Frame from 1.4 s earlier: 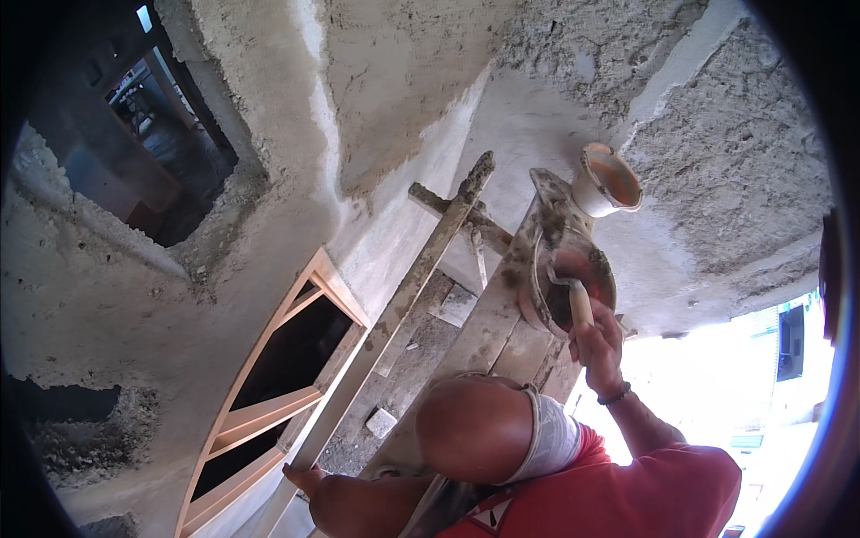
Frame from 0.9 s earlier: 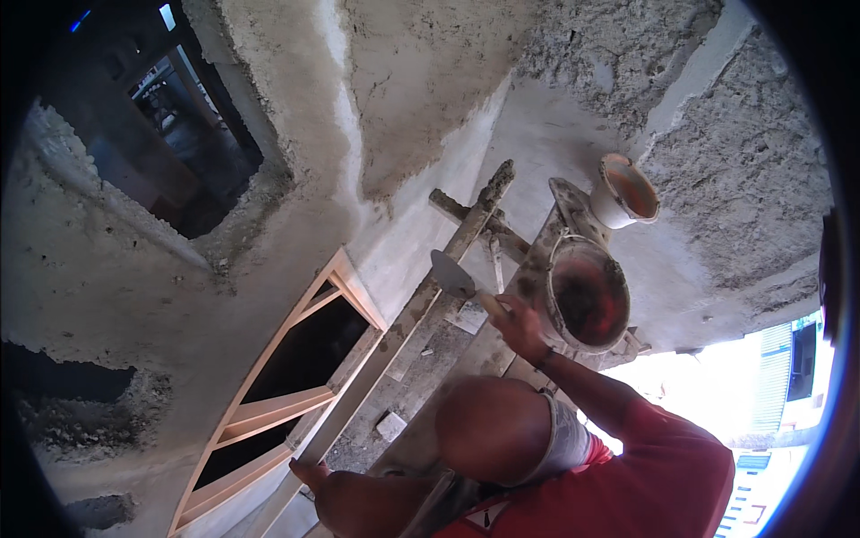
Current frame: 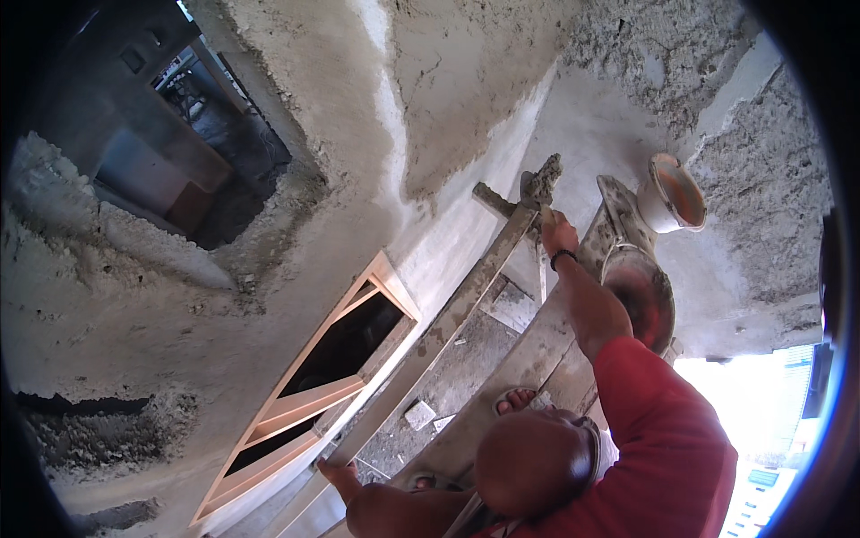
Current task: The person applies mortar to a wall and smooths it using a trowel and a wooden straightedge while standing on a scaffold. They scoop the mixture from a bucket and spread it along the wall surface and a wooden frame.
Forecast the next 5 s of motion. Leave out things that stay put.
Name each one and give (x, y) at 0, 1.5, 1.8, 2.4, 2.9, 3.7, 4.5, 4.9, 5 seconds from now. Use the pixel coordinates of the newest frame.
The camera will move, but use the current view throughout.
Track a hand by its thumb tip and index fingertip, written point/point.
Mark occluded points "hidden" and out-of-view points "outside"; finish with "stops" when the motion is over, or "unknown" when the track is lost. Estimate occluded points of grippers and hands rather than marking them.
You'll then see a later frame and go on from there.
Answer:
metal trowel with wooden handle: (537, 196) (536, 214) (517, 218) (548, 201) (550, 196) (551, 191) (560, 177) (571, 160) (576, 156)
long wooden straightedge: (421, 354) (427, 344) (434, 340) (439, 343) (433, 352) stops
right hand: (549, 224)/(554, 211) (556, 265)/(560, 247) (524, 250)/(530, 237) (555, 220)/(565, 224) (562, 211)/(573, 212) (565, 206)/(573, 207) (571, 192)/(580, 192) (589, 182)/(595, 177) (599, 182)/(604, 175)

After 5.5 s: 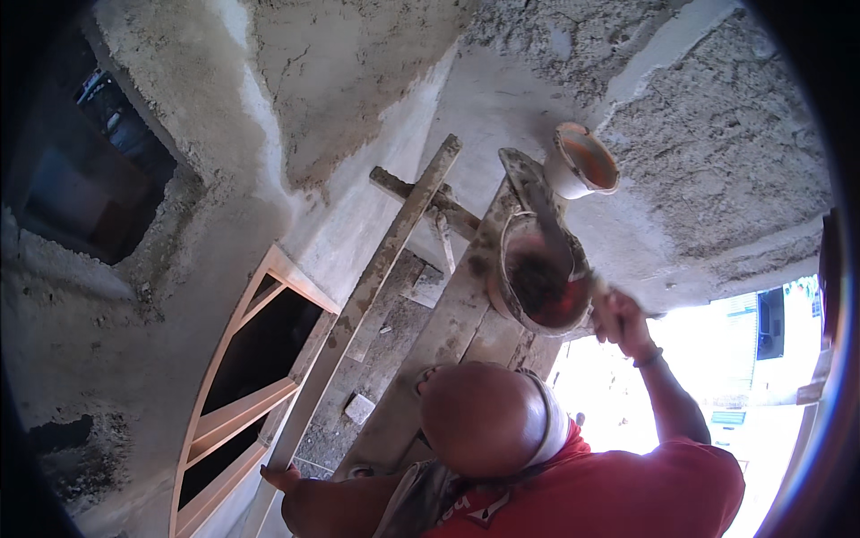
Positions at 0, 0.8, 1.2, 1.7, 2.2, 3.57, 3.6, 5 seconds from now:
metal trowel with wooden handle: (591, 286) (552, 299) stops
long wooden straightedge: (336, 343) (336, 347) (321, 347) (330, 336) (267, 309) (135, 336) (130, 338) hidden
left hand: (259, 469)/(265, 459) (261, 470)/(260, 457) (254, 460)/(259, 446) (259, 483)/(248, 486) (195, 472)/(197, 454) (122, 535)/(124, 517) (121, 537)/(124, 519) unknown
right hand: (606, 294)/(589, 290) (480, 318)/(469, 305) (344, 295)/(344, 302) (360, 274)/(354, 277) (336, 198)/(326, 209) (268, 125)/(261, 155) (261, 124)/(254, 155) unknown

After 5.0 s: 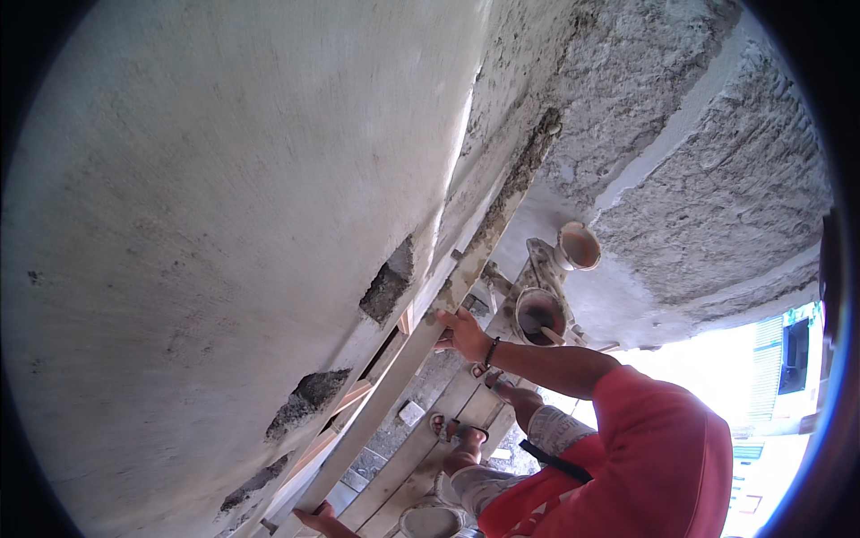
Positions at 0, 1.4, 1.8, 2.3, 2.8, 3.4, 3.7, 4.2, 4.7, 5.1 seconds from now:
metal trowel with wooden handle: (546, 331) (546, 331) (546, 331) (546, 331) (546, 331) (546, 331) (547, 324) (511, 332) (458, 309) (468, 285)
long wooden straightedge: (400, 374) (419, 357) (419, 358) (422, 347) (426, 340) (436, 339) (436, 339) (421, 353) (425, 348) (426, 347)
left hand: (288, 509)/(293, 498) (344, 446)/(348, 442) (347, 444)/(351, 439) (347, 440)/(349, 439) (353, 425)/(351, 440) (390, 397)/(371, 388) (414, 366)/(401, 350) (422, 365)/(411, 352) stops
right hand: (440, 311)/(436, 314) (441, 325)/(438, 330) (441, 326)/(438, 330) (524, 273)/(515, 264) (592, 274)/(593, 271) (550, 327)/(553, 322) (554, 330)/(551, 325) (514, 339)/(509, 328) (474, 324)/(471, 312) (479, 302)/(478, 289)

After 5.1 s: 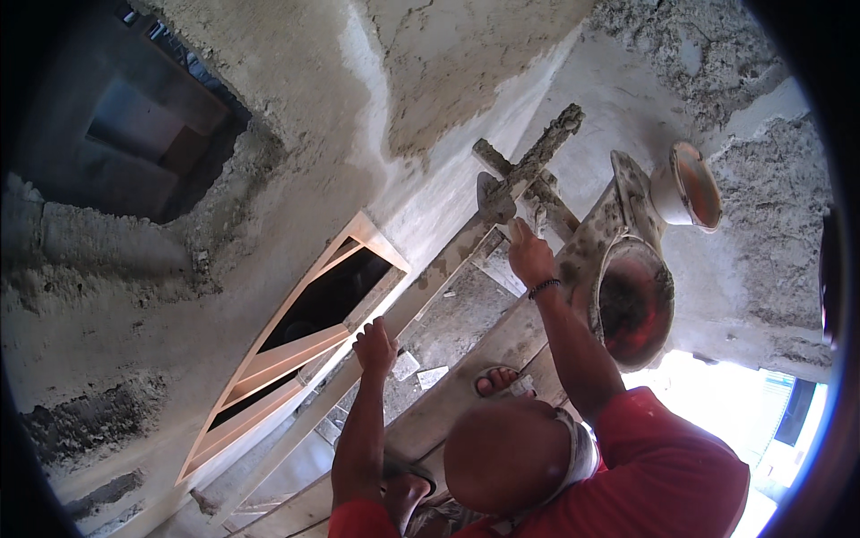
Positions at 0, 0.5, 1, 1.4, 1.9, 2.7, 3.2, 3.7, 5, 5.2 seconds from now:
metal trowel with wooden handle: (500, 207) (530, 182) (524, 181) (551, 190) (663, 323) (531, 175) (546, 155) (554, 146) (554, 171) (563, 159)
long wooden straightedge: (399, 316) (400, 315) (399, 312) (407, 308) (409, 306) (402, 311) (404, 312) (408, 306) stops
right hand: (518, 245)/(519, 219) (535, 216)/(538, 194) (539, 219)/(544, 196) (575, 245)/(578, 213) (678, 363)/(666, 346) (542, 196)/(548, 188) (551, 173)/(560, 164) (568, 179)/(576, 164) (582, 196)/(581, 183) (585, 181)/(586, 170)

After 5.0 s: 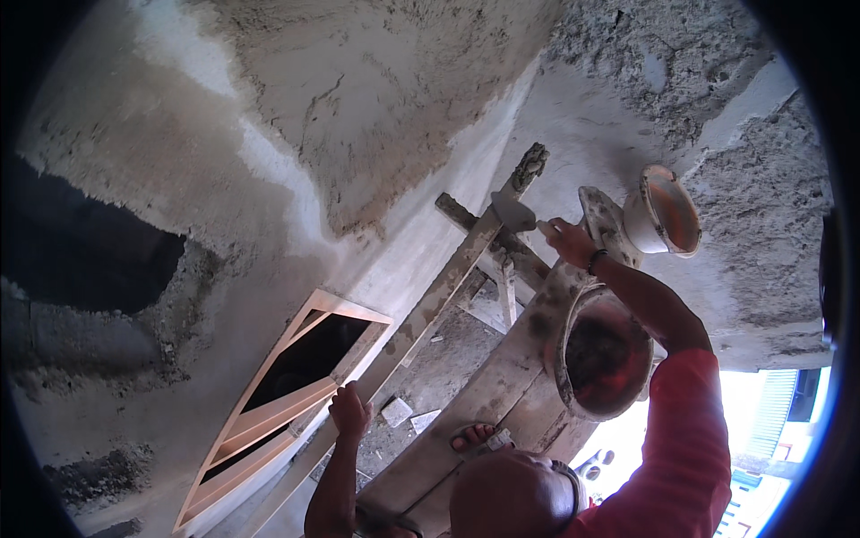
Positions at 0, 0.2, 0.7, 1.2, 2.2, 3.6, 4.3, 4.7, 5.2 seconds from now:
metal trowel with wooden handle: (521, 218) (530, 204) (537, 183) (541, 183) (648, 350) (547, 184) (545, 185) (546, 183) (547, 169)
right hand: (552, 241)/(550, 228) (554, 224)/(555, 213) (557, 202)/(559, 190) (563, 207)/(565, 191) (664, 362)/(656, 354) (570, 201)/(570, 193) (565, 205)/(568, 200) (566, 204)/(568, 200) (560, 186)/(564, 186)

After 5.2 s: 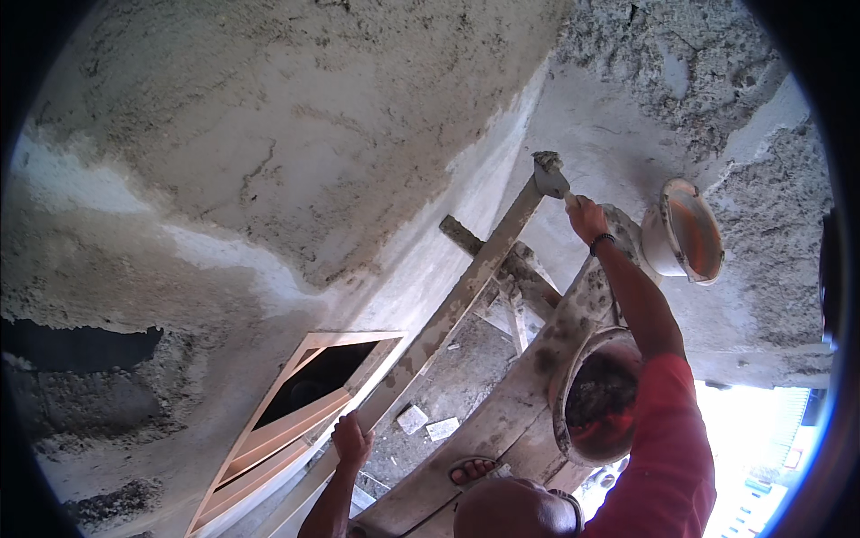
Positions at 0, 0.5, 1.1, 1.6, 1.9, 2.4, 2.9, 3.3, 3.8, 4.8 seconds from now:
metal trowel with wooden handle: (556, 186) (592, 173) (670, 377) (638, 398) (645, 428) (631, 435) stops
long wooden straightedge: (390, 387) (391, 388) (386, 387) (386, 385) (385, 385) (389, 384) (341, 441) (343, 449) (353, 416) (309, 378)
left hand: (372, 432)/(355, 413) (373, 432)/(356, 413) (373, 428)/(355, 409) (372, 428)/(354, 407) (375, 429)/(357, 406) (377, 423)/(359, 405) (377, 407)/(348, 395) (293, 485)/(303, 496) (264, 500)/(265, 487) (222, 477)/(224, 461)
right hand: (570, 205)/(575, 204) (610, 209)/(617, 195) (698, 410)/(700, 392) (677, 429)/(681, 416) (677, 442)/(690, 419) (452, 403)/(458, 396) (411, 369)/(410, 374) (412, 368)/(403, 374) (382, 374)/(377, 375) (378, 294)/(373, 298)

